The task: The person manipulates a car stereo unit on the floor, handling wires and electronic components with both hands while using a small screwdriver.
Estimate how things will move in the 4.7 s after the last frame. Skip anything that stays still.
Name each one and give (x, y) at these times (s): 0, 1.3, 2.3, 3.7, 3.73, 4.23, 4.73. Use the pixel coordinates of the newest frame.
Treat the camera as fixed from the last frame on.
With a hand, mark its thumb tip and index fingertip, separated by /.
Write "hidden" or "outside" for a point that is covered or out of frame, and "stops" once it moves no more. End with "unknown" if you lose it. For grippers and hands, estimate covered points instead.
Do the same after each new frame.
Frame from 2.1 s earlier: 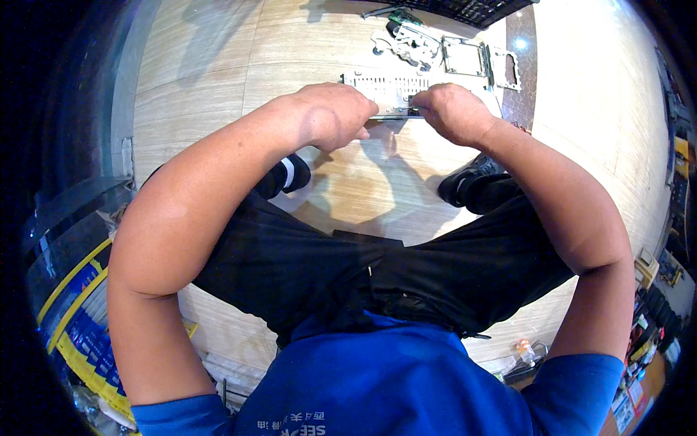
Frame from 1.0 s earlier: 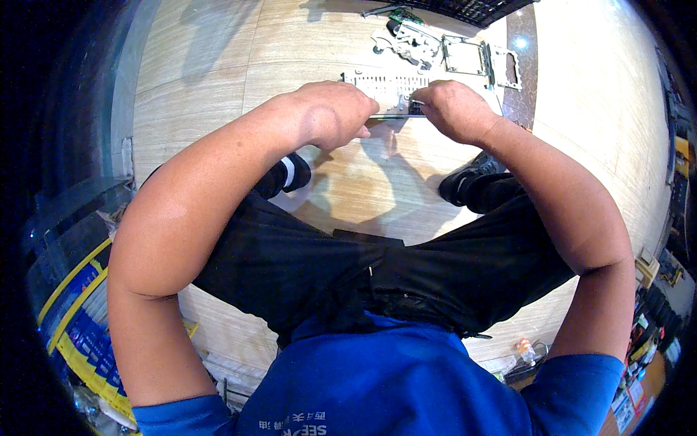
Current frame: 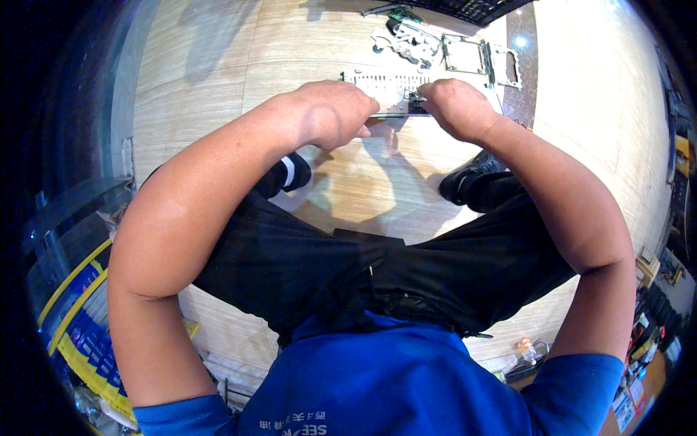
right hand: (432, 102)/(432, 102) (431, 86)/(431, 82) (431, 88)/(432, 84) (431, 89)/(439, 87) (432, 89)/(439, 89) (435, 95)/(437, 96) (435, 98)/(425, 91)

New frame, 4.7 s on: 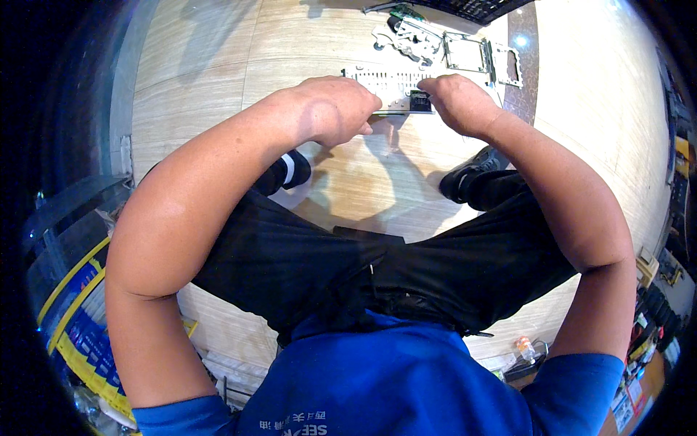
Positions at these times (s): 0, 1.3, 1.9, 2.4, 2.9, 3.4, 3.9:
silver metal car stereo unit: hidden (390, 93) (388, 92) (393, 85) (403, 84) (382, 96) (382, 96)
right hand: (436, 96)/(426, 89) (483, 97)/(476, 96) (446, 139)/(447, 139) (442, 127)/(445, 127) (447, 119)/(448, 118) (455, 103)/(453, 105) (446, 97)/(446, 96)

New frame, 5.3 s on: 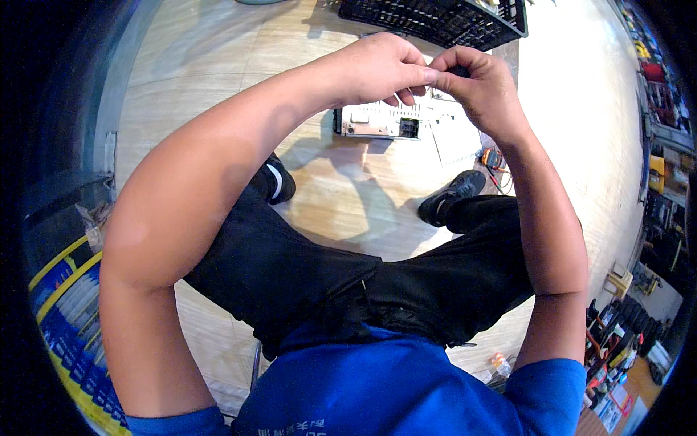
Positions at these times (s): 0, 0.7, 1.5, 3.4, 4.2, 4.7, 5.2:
left hand: (437, 76)/(426, 89) (427, 69)/(418, 87) (424, 79)/(411, 92) (426, 56)/(421, 77) (417, 62)/(414, 69) (411, 66)/(403, 66) (410, 72)/(402, 71)
right hand: (429, 77)/(433, 77) (428, 79)/(427, 74) (418, 87)/(421, 71) (430, 68)/(431, 63) (436, 126)/(440, 128) (432, 121)/(436, 122) (432, 113)/(436, 116)

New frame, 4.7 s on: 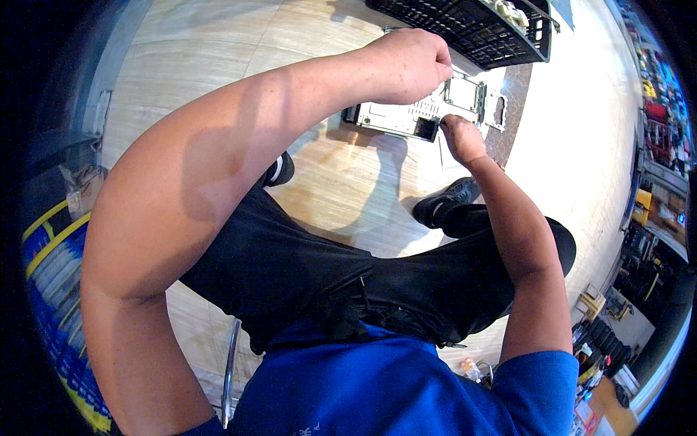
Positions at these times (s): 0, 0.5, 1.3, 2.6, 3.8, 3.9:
left hand: (452, 71)/(441, 69) (450, 77)/(438, 73) (451, 82)/(440, 77) (391, 114)/(384, 102) (365, 126)/(363, 109) (366, 126)/(363, 110)
right hand: (444, 125)/(446, 126) (444, 117)/(447, 121) (441, 120)/(445, 123) (473, 117)/(468, 111) (467, 130)/(466, 124) (466, 130)/(465, 123)

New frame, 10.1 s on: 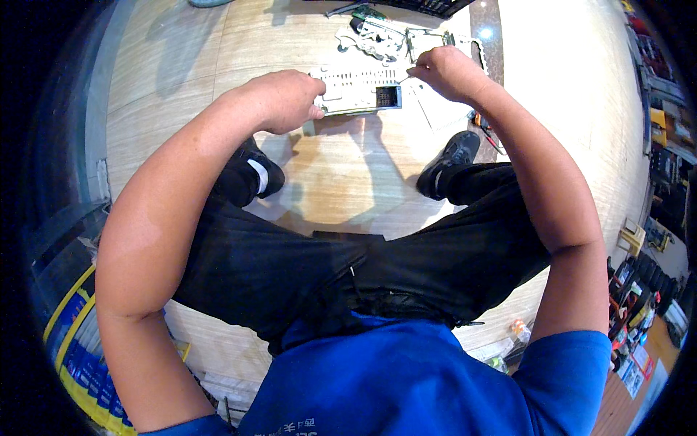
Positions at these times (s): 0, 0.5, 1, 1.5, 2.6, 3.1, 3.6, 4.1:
right hand: (415, 75)/(420, 70) (415, 72)/(416, 68) (417, 71)/(418, 72) (420, 73)/(427, 75) (419, 72)/(416, 72) (415, 74)/(423, 74) (421, 76)/(429, 80) (421, 74)/(429, 77)

